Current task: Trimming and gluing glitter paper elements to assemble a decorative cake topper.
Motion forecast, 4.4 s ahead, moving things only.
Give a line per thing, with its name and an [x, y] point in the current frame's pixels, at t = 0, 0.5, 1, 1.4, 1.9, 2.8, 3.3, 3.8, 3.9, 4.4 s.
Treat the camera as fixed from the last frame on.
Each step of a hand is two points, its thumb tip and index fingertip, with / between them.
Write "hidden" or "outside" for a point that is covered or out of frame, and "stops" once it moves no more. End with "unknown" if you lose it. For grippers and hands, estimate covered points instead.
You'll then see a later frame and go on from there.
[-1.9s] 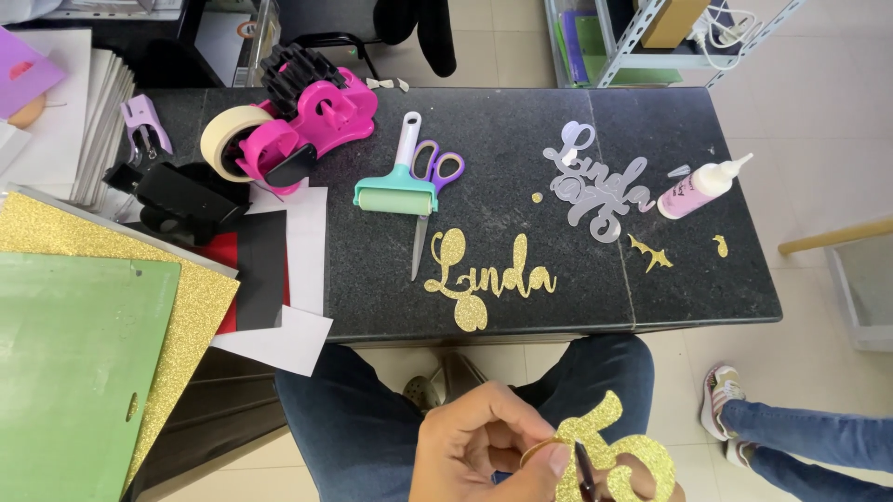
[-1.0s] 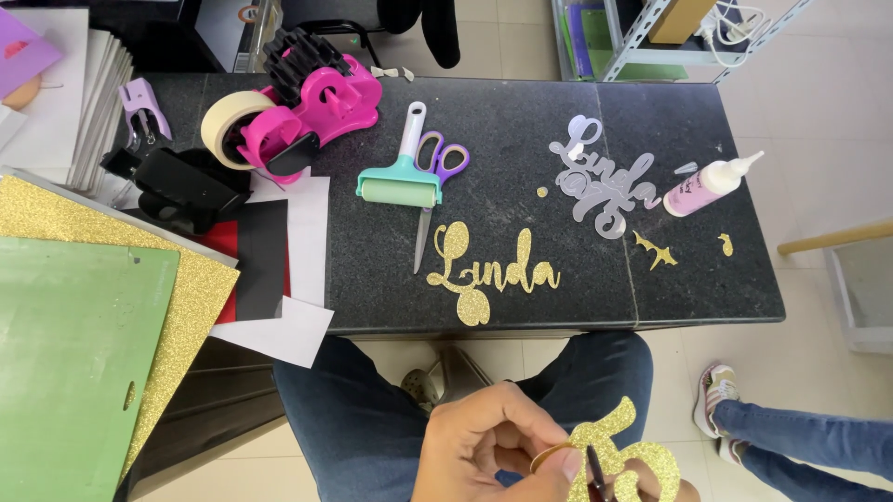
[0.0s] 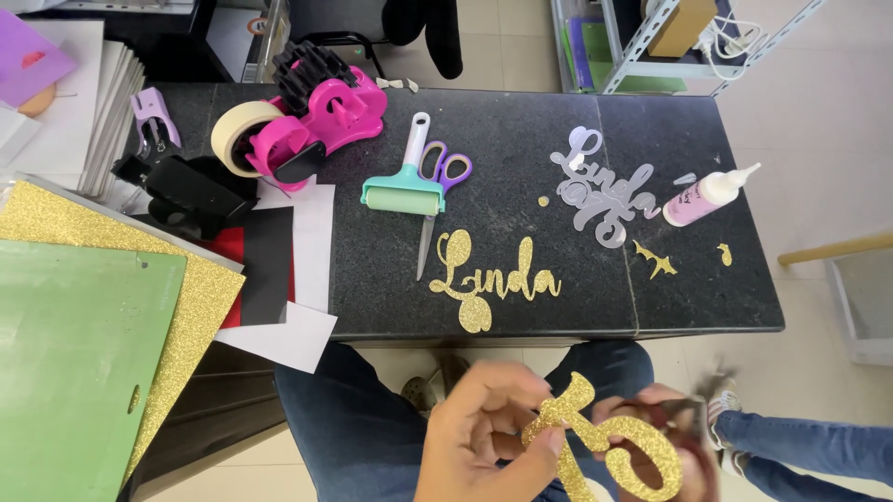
gold glitter number 75 cutout: [597, 438] [579, 431] [562, 433] [555, 430] [562, 415] [599, 430] [596, 436] stops
small red-handled scissors: [661, 418] [686, 428] [653, 425] [663, 431] [673, 438] [626, 487] [633, 489] [633, 494] [630, 493] [691, 421]
left hand: [562, 432]/[545, 397] [534, 398]/[563, 399] [553, 420]/[562, 401] [552, 406]/[557, 399] [526, 391]/[546, 378] [554, 424]/[558, 382] [555, 433]/[561, 393] [554, 432]/[560, 392] [553, 432]/[558, 392] [553, 435]/[567, 397]
right hand: [692, 435]/[658, 405] [628, 443]/[657, 401] [590, 442]/[617, 406] [596, 437]/[628, 410] [615, 428]/[648, 406] [616, 499]/[610, 429] [622, 477]/[621, 453] [631, 480]/[624, 457] [606, 476]/[619, 444] [658, 438]/[650, 393]

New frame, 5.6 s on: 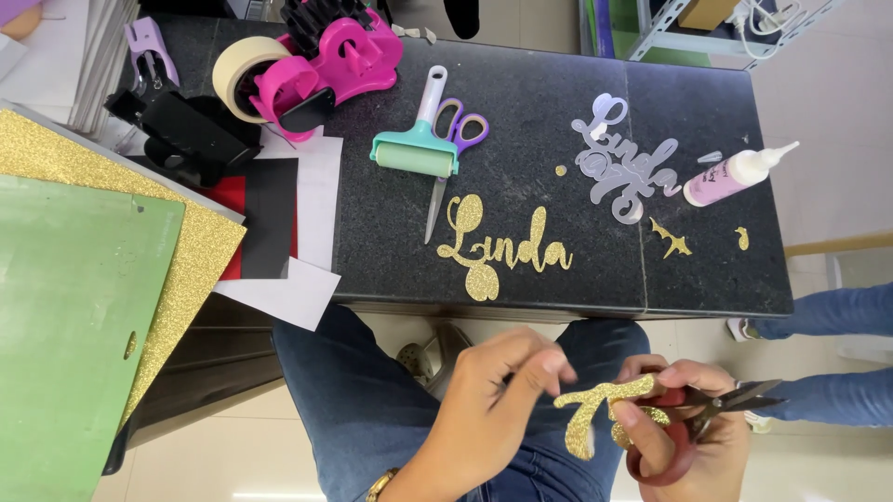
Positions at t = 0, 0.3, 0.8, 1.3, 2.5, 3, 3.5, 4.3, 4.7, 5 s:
gold glitter number 75 cutout: [606, 406] [611, 397] [612, 398] [631, 411] [636, 410] [637, 412] [637, 411] [641, 417] [636, 402] [618, 422]
small red-handled scissors: [692, 413] [692, 408] [704, 385] [746, 378] [645, 467] [649, 475] [652, 482] [657, 485] [647, 439] [702, 416]
left hand: [565, 362]/[573, 377] [599, 415]/[601, 377] [588, 377]/[596, 354] [598, 396]/[616, 374] [593, 399]/[602, 375] [595, 401]/[604, 377] [594, 402]/[603, 376] [594, 406]/[606, 378] [584, 391]/[592, 367] [589, 396]/[610, 382]
right hand: [618, 408]/[668, 378] [623, 403]/[670, 375] [653, 396]/[682, 360] [770, 389]/[725, 354] [639, 467]/[640, 432] [662, 461]/[655, 435] [651, 416]/[636, 424] [663, 480]/[656, 433] [595, 423]/[619, 387] [662, 434]/[655, 386]

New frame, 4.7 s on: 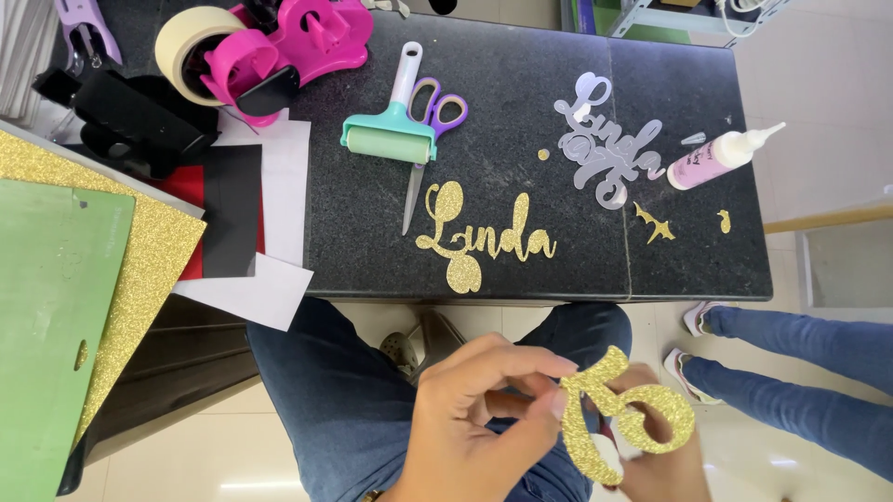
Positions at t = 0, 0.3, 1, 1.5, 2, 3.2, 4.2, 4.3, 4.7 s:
gold glitter number 75 cutout: [617, 409] [598, 424] [595, 407] [587, 412] [586, 411] [607, 371] [642, 357] [644, 358] [653, 362]
small red-handled scissors: [628, 432] [683, 413] [672, 425] [663, 429] [658, 434] [696, 384] [588, 447] [590, 447] [594, 454]
left hand: [562, 397]/[571, 372] [568, 401]/[590, 386] [580, 410]/[596, 371] [586, 409]/[584, 402] [582, 414]/[574, 403] [551, 388]/[552, 394] [594, 403]/[600, 394] [594, 403]/[603, 395] [602, 406]/[607, 397]
right hand: [575, 418]/[599, 379] [643, 433]/[636, 382] [608, 415]/[656, 384] [601, 420]/[649, 388] [598, 422]/[646, 395] [664, 392]/[676, 352] [553, 439]/[547, 396] [561, 449]/[549, 409] [564, 450]/[548, 412]

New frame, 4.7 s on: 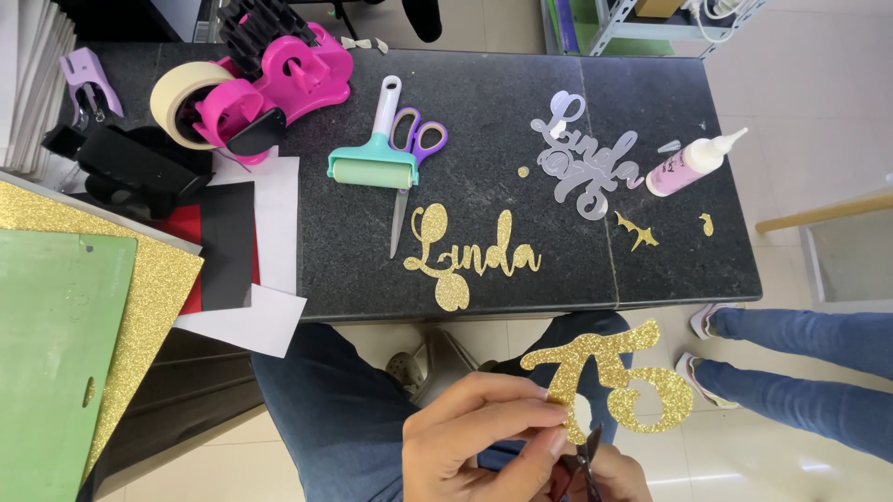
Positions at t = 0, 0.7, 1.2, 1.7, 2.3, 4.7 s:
gold glitter number 75 cutout: [608, 375] [613, 383] [616, 390] [578, 358] [585, 365] [520, 322]
small red-handled scissors: [585, 467] [578, 467] [577, 470] [552, 440] [561, 437] [587, 467]
left hand: [563, 420]/[566, 411] [554, 419]/[564, 412] [558, 422]/[567, 415] [521, 405]/[532, 392] [531, 409]/[536, 391] [488, 353]/[493, 349]
right hand: [554, 465]/[539, 427] [553, 477]/[532, 452] [551, 475]/[532, 451] [512, 464]/[517, 395] [546, 480]/[537, 404] [614, 449]/[554, 458]

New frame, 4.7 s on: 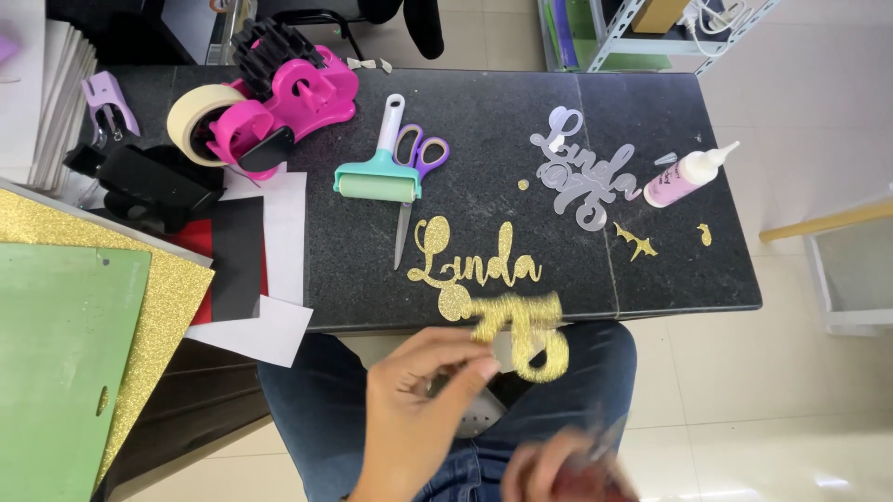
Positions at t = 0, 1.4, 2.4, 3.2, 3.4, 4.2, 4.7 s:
gold glitter number 75 cutout: [519, 329] [537, 408] [539, 466] [537, 464] [541, 467] stops
small red-handled scissors: [586, 471] [631, 423] [577, 473] [567, 471] [570, 474] [567, 474] [569, 449]
left hand: [488, 360]/[493, 356] [534, 403]/[532, 395] [537, 457]/[522, 469] [534, 457]/[515, 466] [538, 460]/[519, 466] [535, 458]/[513, 469] [540, 447]/[526, 461]
right hand: [612, 453]/[554, 463] [588, 435]/[591, 385] outside/[545, 485] outside/[533, 489] outside/[538, 489] outside/[535, 494] [543, 500]/[523, 439]

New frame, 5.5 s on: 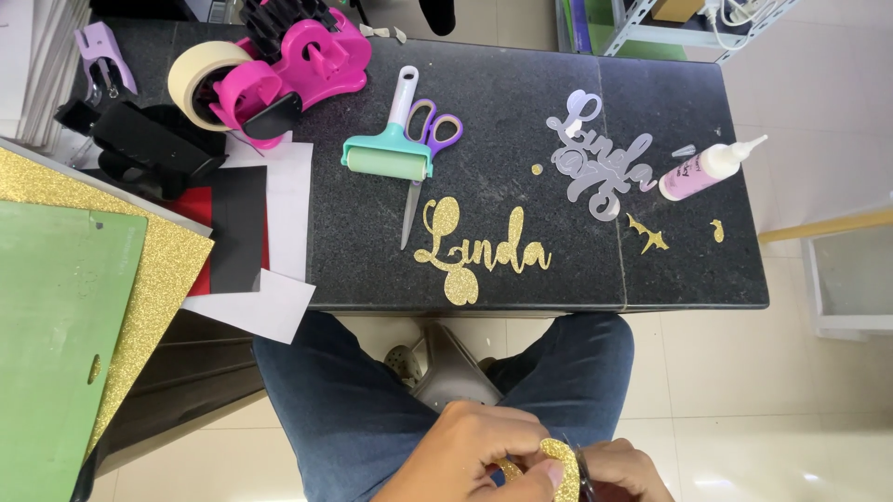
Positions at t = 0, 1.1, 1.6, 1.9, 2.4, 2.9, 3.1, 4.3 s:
gold glitter number 75 cutout: [558, 471] [552, 472] [548, 475] [548, 475] [547, 470] [550, 464] [552, 465] [626, 257]
small red-handled scissors: [585, 481] [582, 484] [580, 488] [579, 486] [585, 476] [582, 487] [587, 474] [687, 247]
left hand: [563, 466]/[528, 485] [556, 467]/[506, 478] [555, 470]/[504, 481] [552, 472]/[512, 484] [551, 466]/[496, 474] [553, 457]/[535, 474] [554, 460]/[536, 474] [473, 339]/[478, 314]
right hand: outside/[554, 496] outside outside outside outside/[560, 498] outside outside/[536, 471] [651, 249]/[667, 234]

